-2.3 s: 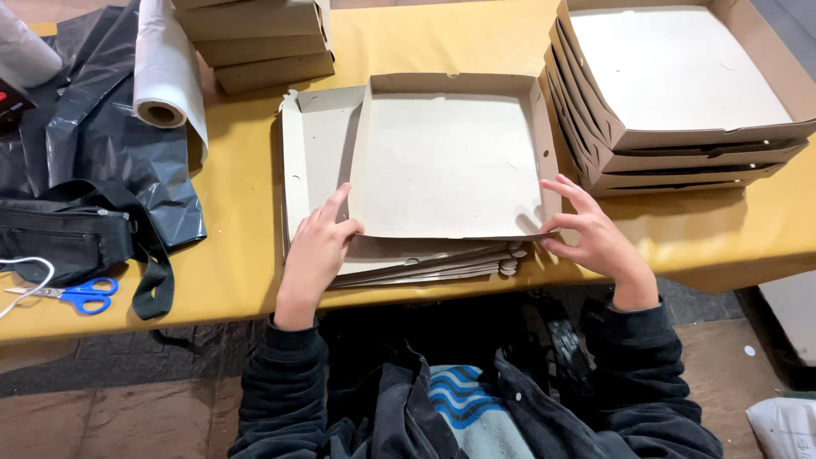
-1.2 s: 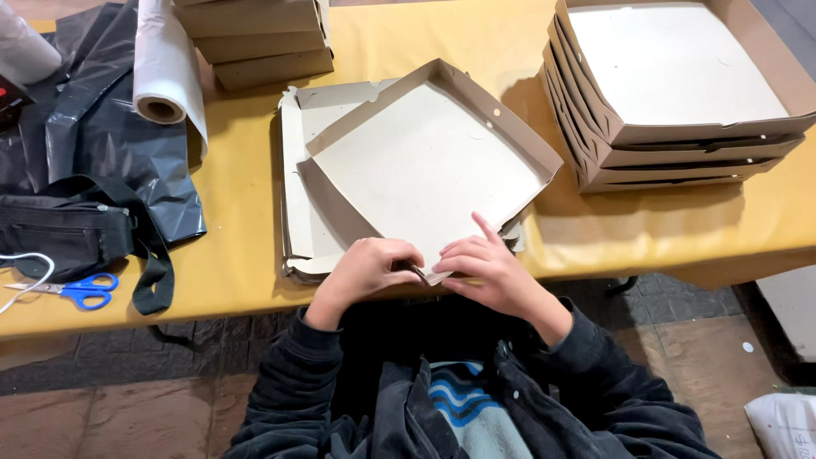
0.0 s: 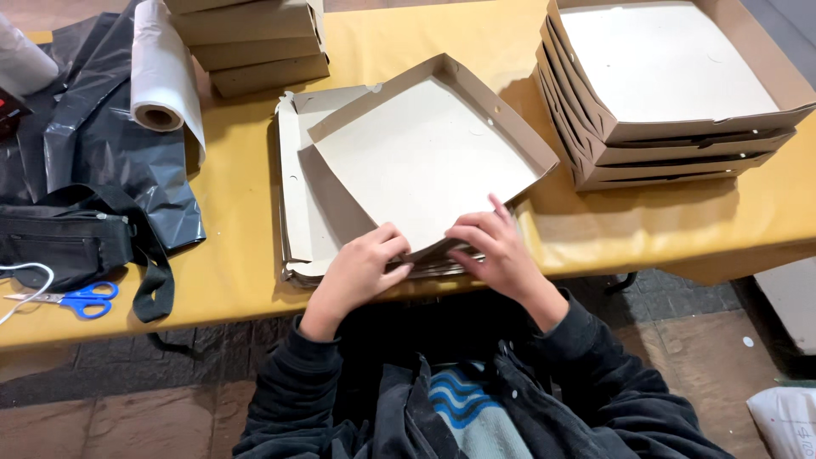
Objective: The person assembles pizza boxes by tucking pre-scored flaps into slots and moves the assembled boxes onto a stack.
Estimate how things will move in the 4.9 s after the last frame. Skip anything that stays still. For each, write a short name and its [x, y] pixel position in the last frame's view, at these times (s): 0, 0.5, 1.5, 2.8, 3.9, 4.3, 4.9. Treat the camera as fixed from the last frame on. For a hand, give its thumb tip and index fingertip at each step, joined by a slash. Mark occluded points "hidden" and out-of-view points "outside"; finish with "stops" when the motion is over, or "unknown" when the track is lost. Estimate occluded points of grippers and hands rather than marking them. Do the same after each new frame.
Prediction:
cardboard pizza box tray: [430, 159] [408, 155] [688, 61] [684, 51] [669, 50] stops
cardboard pizza box tray: [319, 219] [319, 219] [319, 219] [319, 219] [388, 165] [377, 159] [377, 153]
left hand: [409, 269]/[402, 258] [373, 259]/[373, 254] [602, 140]/[601, 132] [604, 128]/[627, 88] [396, 260]/[398, 238] [390, 245]/[395, 239] [383, 243]/[392, 236]
right hand: [447, 251]/[447, 233] [519, 200]/[527, 192] [792, 120]/[804, 116] [773, 113]/outside [516, 218]/[507, 207] [505, 224]/[499, 215] [502, 228]/[495, 214]

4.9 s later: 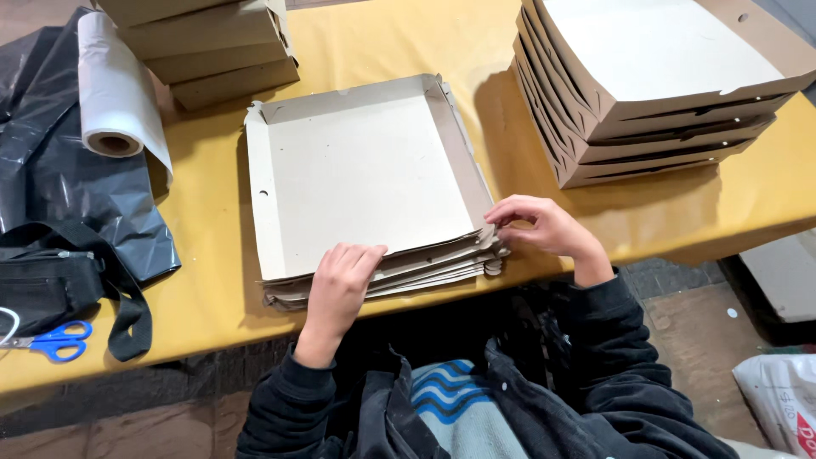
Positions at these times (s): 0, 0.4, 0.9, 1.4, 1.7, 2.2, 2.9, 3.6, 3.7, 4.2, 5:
cardboard pizza box tray: [363, 179] [361, 177] [363, 175] [366, 167] [368, 163] [371, 173] [357, 169] [353, 158] [356, 159] [360, 158] [374, 173]
left hand: [375, 258]/[384, 250] [380, 257]/[380, 248] [382, 244]/[382, 243] [386, 251]/[388, 249] [380, 260]/[384, 252] [296, 290]/[297, 287] [381, 297]/[390, 290] [394, 283]/[409, 250] [395, 285]/[406, 257] [399, 274]/[405, 252] [288, 255]/[306, 249]
right hand: [496, 233]/[489, 219] [497, 229]/[488, 212] [491, 208]/[492, 200] [471, 223]/[471, 223] [479, 225]/[477, 221] [478, 235]/[474, 232] [465, 215]/[458, 196] [408, 278]/[397, 277] [408, 275]/[396, 275] [402, 268]/[397, 261] [440, 270]/[443, 265]

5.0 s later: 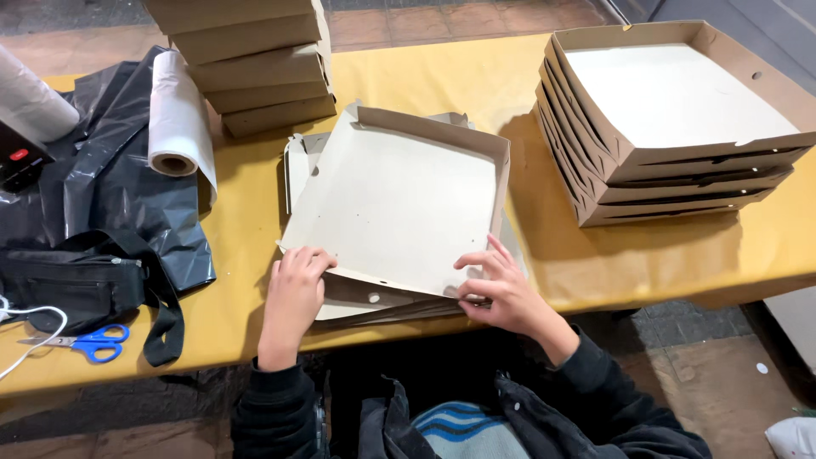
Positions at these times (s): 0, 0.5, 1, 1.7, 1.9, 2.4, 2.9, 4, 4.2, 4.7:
cardboard pizza box tray: [402, 204] [416, 202] [415, 208] [419, 198] [417, 203] [411, 210] [417, 212] [428, 210] stops
left hand: [313, 276]/[331, 272] [374, 304]/[377, 306] [411, 324]/[433, 303] [420, 324]/[432, 276] [392, 307]/[409, 286] [357, 291]/[361, 279] [367, 312]/[365, 309] [410, 317]/[403, 307] [411, 319]/[401, 307] [427, 335]/[409, 312]
right hand: [458, 300]/[462, 295] [518, 248]/[520, 225] [452, 304]/[446, 293] [412, 309]/[411, 305] [413, 317]/[413, 303] [459, 311]/[457, 306] [508, 266]/[497, 259] [412, 334]/[409, 327] [418, 338]/[414, 332] [408, 326]/[409, 317]

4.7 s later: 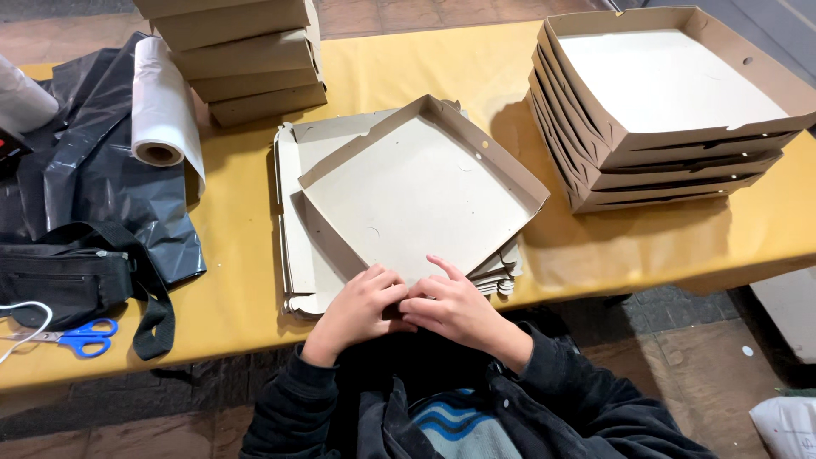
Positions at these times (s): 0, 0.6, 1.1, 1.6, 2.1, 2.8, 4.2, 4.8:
cardboard pizza box tray: [422, 200] [412, 201] [451, 180] [635, 86] [688, 56] [679, 63] [668, 78] [668, 78]
flat cardboard pizza box blank: [314, 255] [314, 255] [314, 255] [314, 255] [314, 255] [314, 255] [391, 203] [385, 199]
left hand: [421, 326]/[403, 303] [403, 311]/[397, 309] [444, 318]/[430, 317] [609, 200]/[592, 206] [634, 126]/[634, 109] [640, 127]/[616, 130] [417, 297]/[417, 275] [401, 274]/[398, 272]
right hand: [401, 317]/[403, 308] [493, 250]/[491, 240] [583, 222]/[596, 216] [796, 129]/[793, 127] outside outside/[799, 99] [515, 231]/[511, 218] [506, 242]/[499, 230]

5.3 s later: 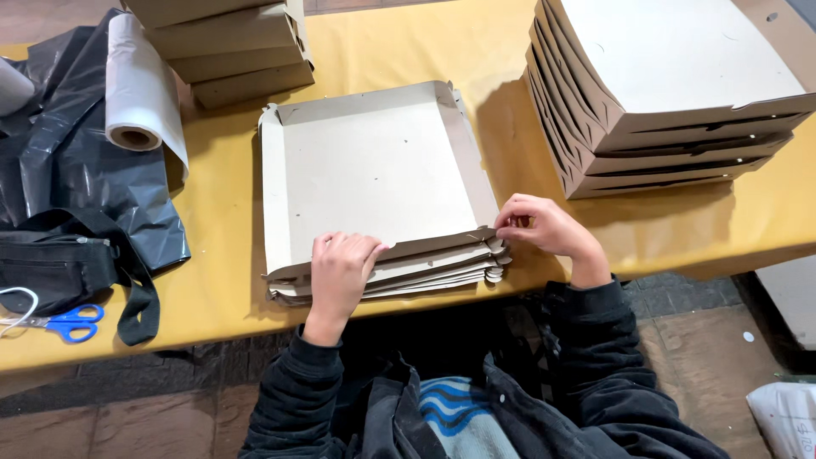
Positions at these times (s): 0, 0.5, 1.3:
right hand: [496, 236]/[498, 229] [487, 236]/[492, 232] [474, 234]/[477, 223]

